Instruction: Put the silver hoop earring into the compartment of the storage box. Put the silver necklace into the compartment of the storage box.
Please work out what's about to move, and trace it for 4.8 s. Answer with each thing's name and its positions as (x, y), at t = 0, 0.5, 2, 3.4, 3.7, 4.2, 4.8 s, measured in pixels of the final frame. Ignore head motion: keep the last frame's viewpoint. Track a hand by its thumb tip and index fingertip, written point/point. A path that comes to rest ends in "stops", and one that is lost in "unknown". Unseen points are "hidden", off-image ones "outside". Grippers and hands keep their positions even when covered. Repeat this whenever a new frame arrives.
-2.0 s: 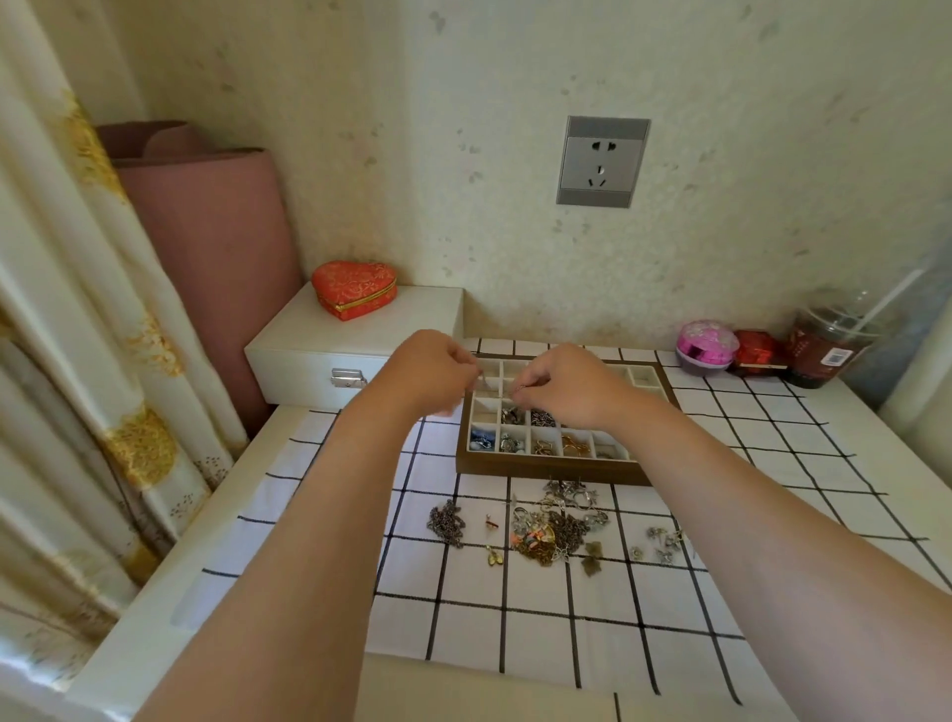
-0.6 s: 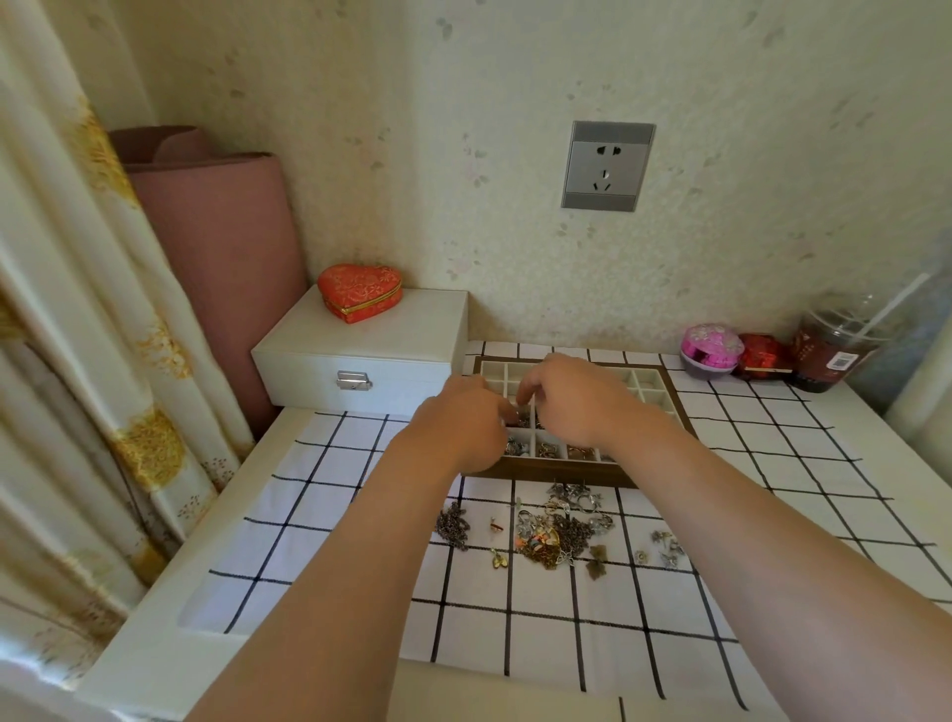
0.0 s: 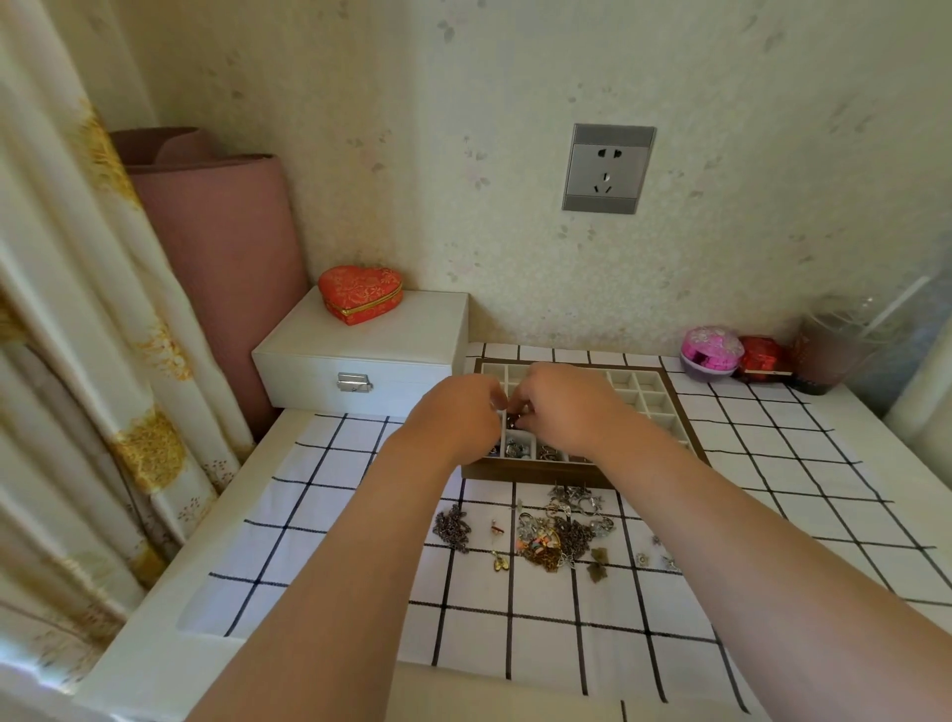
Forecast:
dark silver chain necklace: (452, 527) (452, 527) (452, 527) (460, 505) (463, 473) (462, 387) (465, 335)
left hand: (481, 409)/(505, 401) (482, 409)/(504, 403) (480, 425)/(497, 419) (451, 463)/(452, 467) (441, 418)/(443, 428) (459, 310)/(468, 330) (424, 261)/(432, 265)
right hand: (516, 416)/(508, 411) (516, 414)/(517, 412) (547, 414)/(504, 404) (472, 466)/(467, 483) (509, 379)/(499, 427) (441, 452)/(440, 412) (496, 368)/(490, 392)

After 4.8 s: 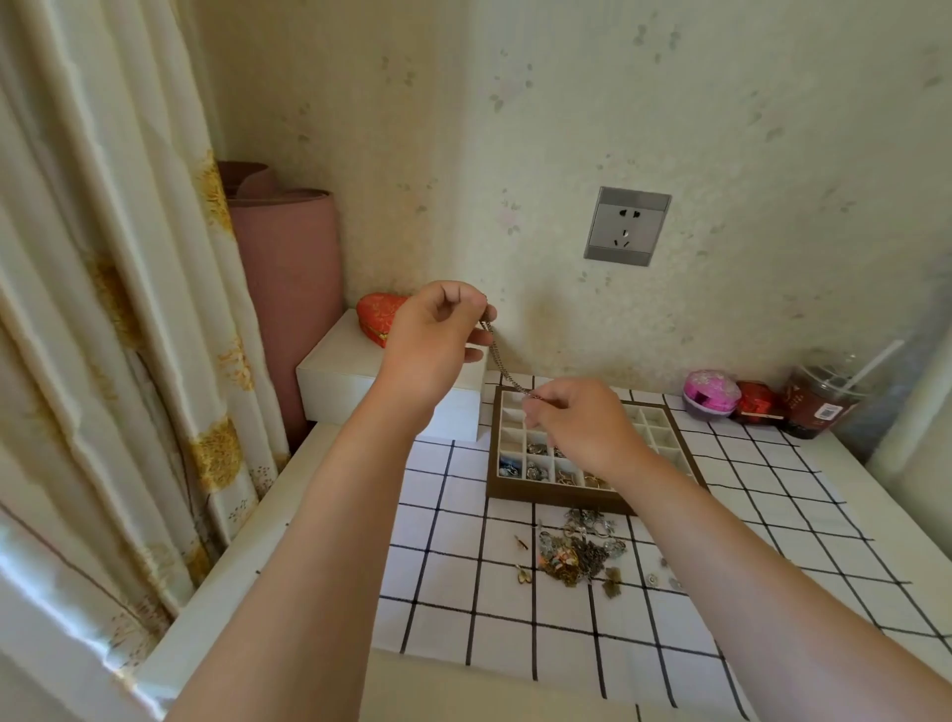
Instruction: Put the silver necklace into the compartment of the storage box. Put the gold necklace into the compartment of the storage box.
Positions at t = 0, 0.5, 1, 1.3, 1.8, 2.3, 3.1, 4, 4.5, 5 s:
dark silver chain necklace: (501, 365) (501, 379) (515, 422) (515, 434) (509, 435) (511, 445) hidden (511, 446) stops
dull gold chain necklace: (591, 557) (591, 557) (591, 557) (591, 557) (591, 557) (591, 557) (591, 557) (586, 551) (597, 535) (597, 523)
left hand: (477, 300)/(486, 305) (491, 326)/(496, 333) (518, 387)/(519, 392) (509, 413)/(517, 407) (496, 441)/(506, 425) (498, 438)/(504, 420) (526, 471)/(531, 465) (575, 562)/(586, 552) (609, 496)/(609, 471) (557, 392)/(579, 414)
right hand: (525, 396)/(521, 417) (510, 414)/(510, 434) (548, 409)/(526, 405) (526, 430)/(518, 423) (521, 417)/(515, 422) (538, 444)/(506, 440) (563, 477)/(536, 478) (603, 550)/(595, 549) (608, 445)/(602, 477) (605, 434)/(615, 444)

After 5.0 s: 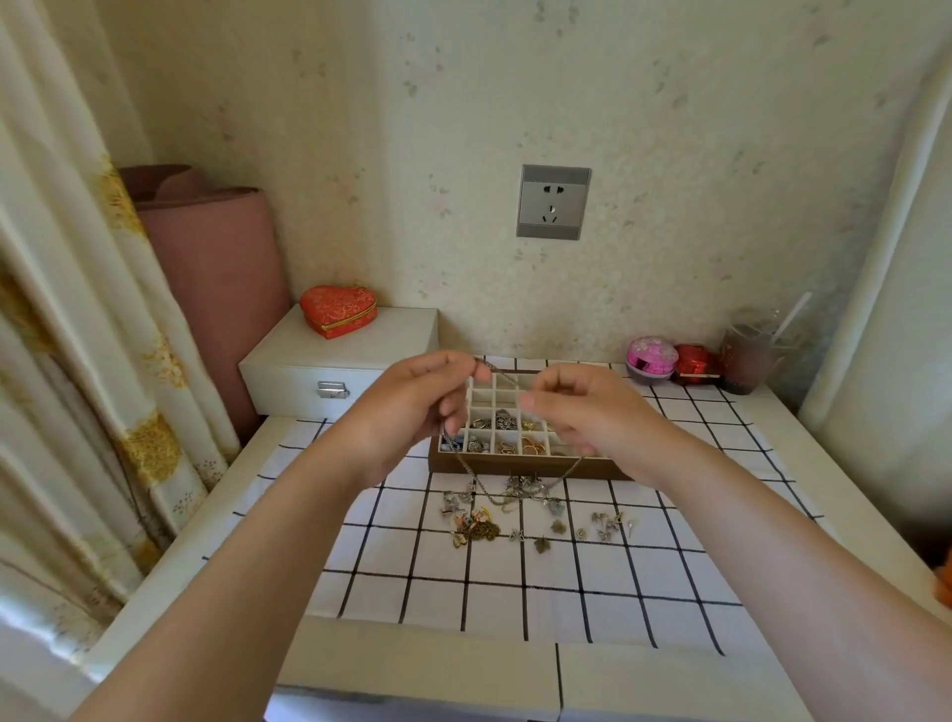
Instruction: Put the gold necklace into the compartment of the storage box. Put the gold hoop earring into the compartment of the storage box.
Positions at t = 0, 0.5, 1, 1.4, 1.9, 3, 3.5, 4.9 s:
brown compartment storage box: (533, 421) (533, 421) (533, 421) (533, 421) (533, 421) (533, 421) (514, 428) (545, 449)
dull gold chain necklace: (513, 484) (455, 352) (424, 356) (432, 366) (443, 372) (448, 395) (445, 423) (445, 423)
left hand: (469, 364)/(490, 383) (418, 277)/(441, 287) (414, 299)/(427, 311) (433, 326)/(443, 342) (441, 345)/(445, 338) (447, 430)/(435, 406) (431, 438)/(424, 410) (475, 441)/(467, 421)
right hand: (517, 401)/(527, 409) (478, 402)/(481, 432) (460, 362)/(457, 373) (465, 383)/(442, 372) (445, 361)/(448, 371) (450, 385)/(446, 394) (482, 391)/(465, 390) (518, 509)/(504, 433)

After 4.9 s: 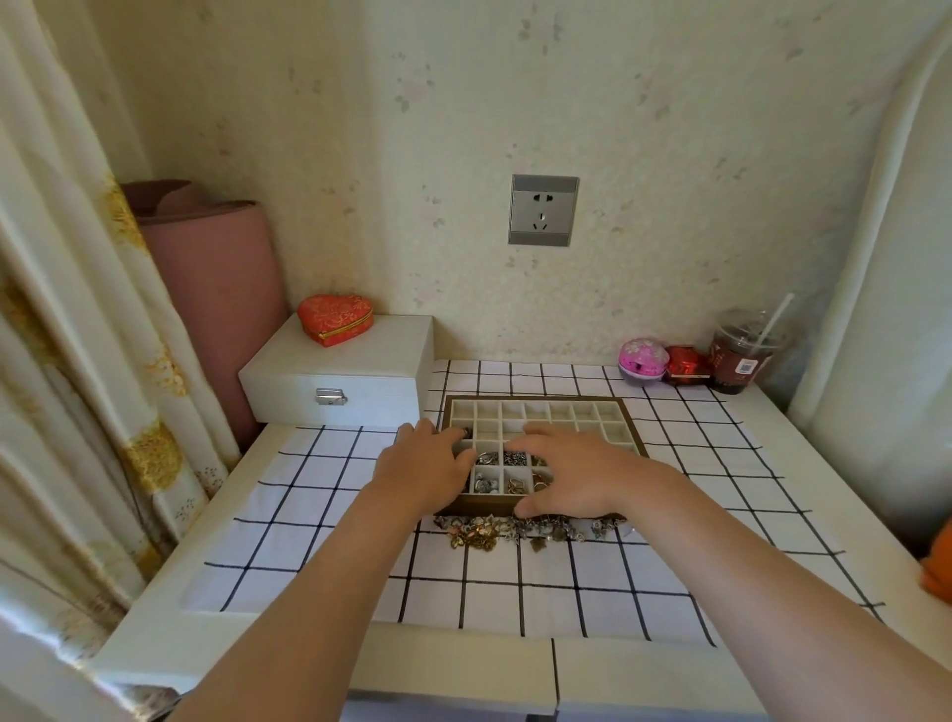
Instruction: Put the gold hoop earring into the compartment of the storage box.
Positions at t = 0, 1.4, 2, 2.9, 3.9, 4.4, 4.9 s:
gold hoop earring: hidden (513, 416) (472, 396) (492, 404) hidden hidden hidden
small metallic stud earring: hidden hidden hidden hidden (513, 514) (503, 445) (488, 400)
left hand: (472, 444)/(463, 426) (514, 424)/(511, 421) (462, 387)/(463, 369) (460, 441)/(461, 412) (487, 486)/(504, 470) (502, 447)/(508, 439) (480, 393)/(483, 394)
right hand: (514, 510)/(500, 436) (516, 418)/(508, 423) (477, 385)/(473, 388) (489, 408)/(485, 402) (511, 508)/(499, 508) (502, 443)/(502, 453) (485, 402)/(482, 402)

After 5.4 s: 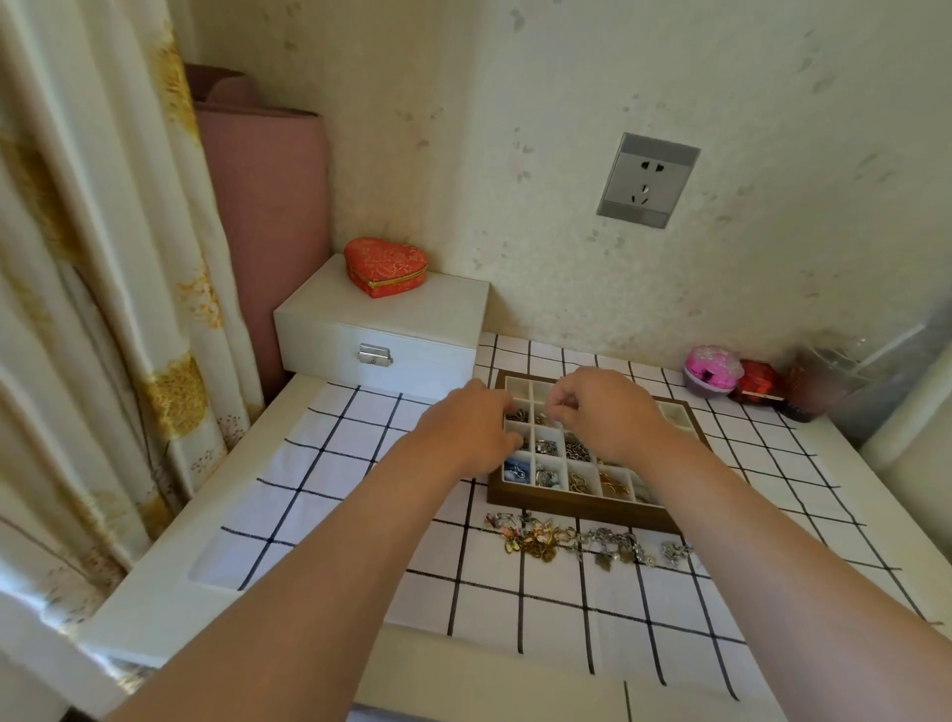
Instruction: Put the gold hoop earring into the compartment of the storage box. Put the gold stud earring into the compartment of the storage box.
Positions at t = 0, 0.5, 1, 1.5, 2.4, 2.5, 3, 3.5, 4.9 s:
gold flower stud earring: (604, 561) (604, 561) (604, 561) (600, 559) (598, 407) (592, 395) (575, 408) hidden hidden
left hand: (523, 431)/(519, 400) (520, 432)/(517, 400) (548, 447)/(552, 425) (589, 547)/(595, 536) (603, 410)/(606, 409) (600, 396)/(602, 395) (557, 423)/(552, 405) (546, 441)/(544, 401) (608, 557)/(625, 541)
right hand: (550, 408)/(545, 421) (540, 406)/(545, 431) (570, 412)/(552, 413) (613, 567)/(594, 552) (599, 405)/(594, 398) (596, 392)/(590, 393) (572, 404)/(574, 417) (566, 413)/(573, 429) (629, 557)/(616, 548)

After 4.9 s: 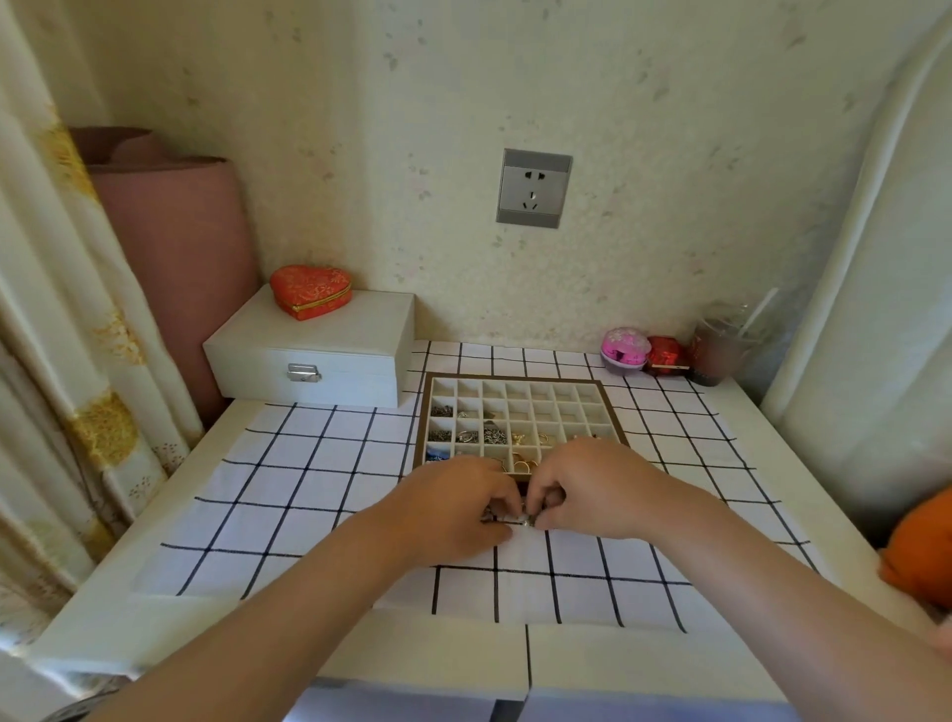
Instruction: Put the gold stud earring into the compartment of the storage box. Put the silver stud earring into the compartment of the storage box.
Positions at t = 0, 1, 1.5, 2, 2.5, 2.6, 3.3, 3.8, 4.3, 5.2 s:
gold flower stud earring: (530, 520) (506, 389) (492, 365) (494, 399) hidden hidden hidden hidden hidden hidden
silver stud earring: hidden hidden hidden hidden hidden hidden hidden (551, 522) (548, 449) (532, 391)
left hand: (513, 522)/(530, 507) (508, 398)/(501, 385) (485, 361)/(491, 364) (488, 435)/(484, 398) (489, 438)/(481, 399) (491, 439)/(481, 399) (525, 455)/(521, 446) (545, 522)/(562, 517) (557, 465)/(553, 449) (498, 414)/(498, 390)
right hand: (534, 520)/(525, 514) (508, 384)/(503, 396) (496, 363)/(489, 360) (497, 396)/(499, 415) (508, 396)/(494, 403) (507, 407)/(489, 421) (540, 446)/(522, 453) (555, 523)/(555, 521) (548, 446)/(549, 455) (530, 386)/(527, 395)

